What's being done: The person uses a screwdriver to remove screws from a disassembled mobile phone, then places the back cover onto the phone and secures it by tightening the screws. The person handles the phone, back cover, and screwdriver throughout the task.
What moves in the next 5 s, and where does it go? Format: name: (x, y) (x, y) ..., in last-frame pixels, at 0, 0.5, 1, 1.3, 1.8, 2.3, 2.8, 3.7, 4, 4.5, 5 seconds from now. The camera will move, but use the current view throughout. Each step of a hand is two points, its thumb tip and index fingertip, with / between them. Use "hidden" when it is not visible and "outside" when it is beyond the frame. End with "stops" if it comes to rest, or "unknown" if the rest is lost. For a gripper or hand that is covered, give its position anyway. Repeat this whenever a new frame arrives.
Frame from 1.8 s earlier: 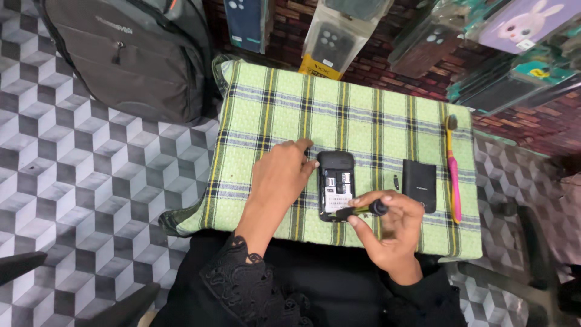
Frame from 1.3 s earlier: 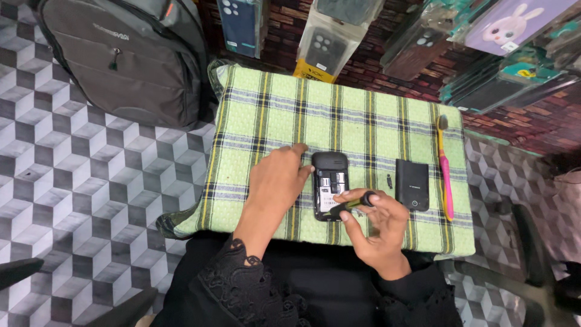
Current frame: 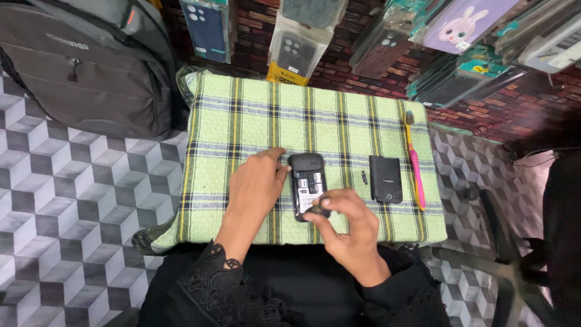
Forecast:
left hand: (286, 167)/(282, 152) (294, 170)/(286, 164) stops
right hand: (310, 213)/(328, 198) (318, 213)/(342, 198) (304, 214)/(324, 200) (306, 225)/(326, 205) (303, 222)/(321, 209) (311, 216)/(331, 203) (318, 217)/(336, 202) (315, 222)/(336, 206) (318, 215)/(338, 201) (319, 217)/(336, 204) (309, 221)/(334, 207)

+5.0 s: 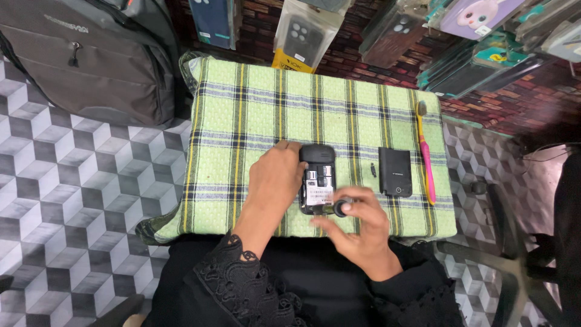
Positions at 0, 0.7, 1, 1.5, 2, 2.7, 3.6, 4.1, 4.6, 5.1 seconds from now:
black and yellow screwdriver: (330, 208) (331, 207) (332, 202) (334, 203) (363, 195) (335, 199) (333, 203) stops
left hand: (303, 165)/(296, 155) (304, 165)/(297, 154) (300, 176)/(299, 168) (299, 187)/(303, 179) (312, 201)/(315, 191) (283, 174)/(285, 169) (297, 182)/(298, 174) (294, 188)/(297, 180) (292, 184)/(294, 178) (292, 182)/(294, 177)
right hand: (319, 215)/(347, 201) (325, 211)/(348, 199) (327, 209)/(349, 196) (325, 208)/(352, 194) (348, 199)/(393, 190) (326, 205)/(350, 189) (324, 211)/(348, 198) (325, 211)/(347, 195) (331, 207)/(342, 194) (324, 213)/(346, 199)

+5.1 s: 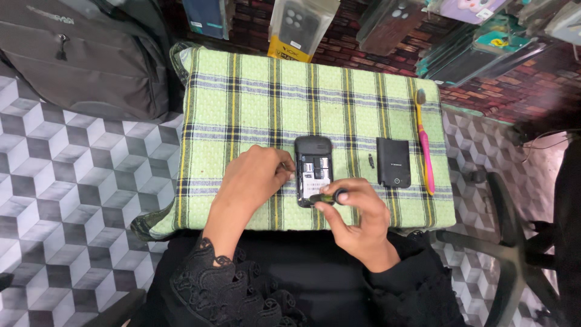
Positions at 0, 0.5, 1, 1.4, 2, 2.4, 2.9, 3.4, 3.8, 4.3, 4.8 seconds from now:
black and yellow screwdriver: (327, 197) (327, 193) (330, 191) (330, 192) (330, 195) (326, 197) (345, 193) (369, 187) (366, 185) stops
left hand: (287, 175)/(289, 169) (286, 176)/(288, 170) (287, 178)/(287, 172) (288, 178)/(286, 170) (287, 180)/(288, 174) (288, 181)/(288, 174) (296, 198)/(305, 185) (301, 204)/(303, 197) (302, 199)/(298, 196) (300, 197)/(296, 190) (294, 201)/(301, 200)
right hand: (319, 206)/(340, 192) (318, 203)/(336, 186) (323, 198)/(346, 183) (321, 201)/(343, 184) (322, 201)/(342, 186) (313, 208)/(337, 194) (327, 200)/(366, 188) (349, 188)/(398, 185) (346, 188)/(395, 181) stops

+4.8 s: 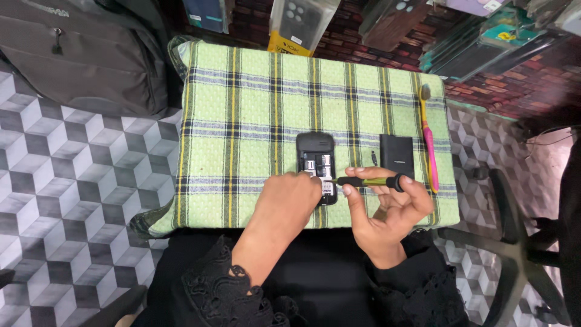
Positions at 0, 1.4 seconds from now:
black and yellow screwdriver: (367, 182) (330, 191)
left hand: (296, 199)/(304, 198) (290, 182)/(284, 173)
right hand: (348, 185)/(398, 177) (316, 198)/(348, 179)

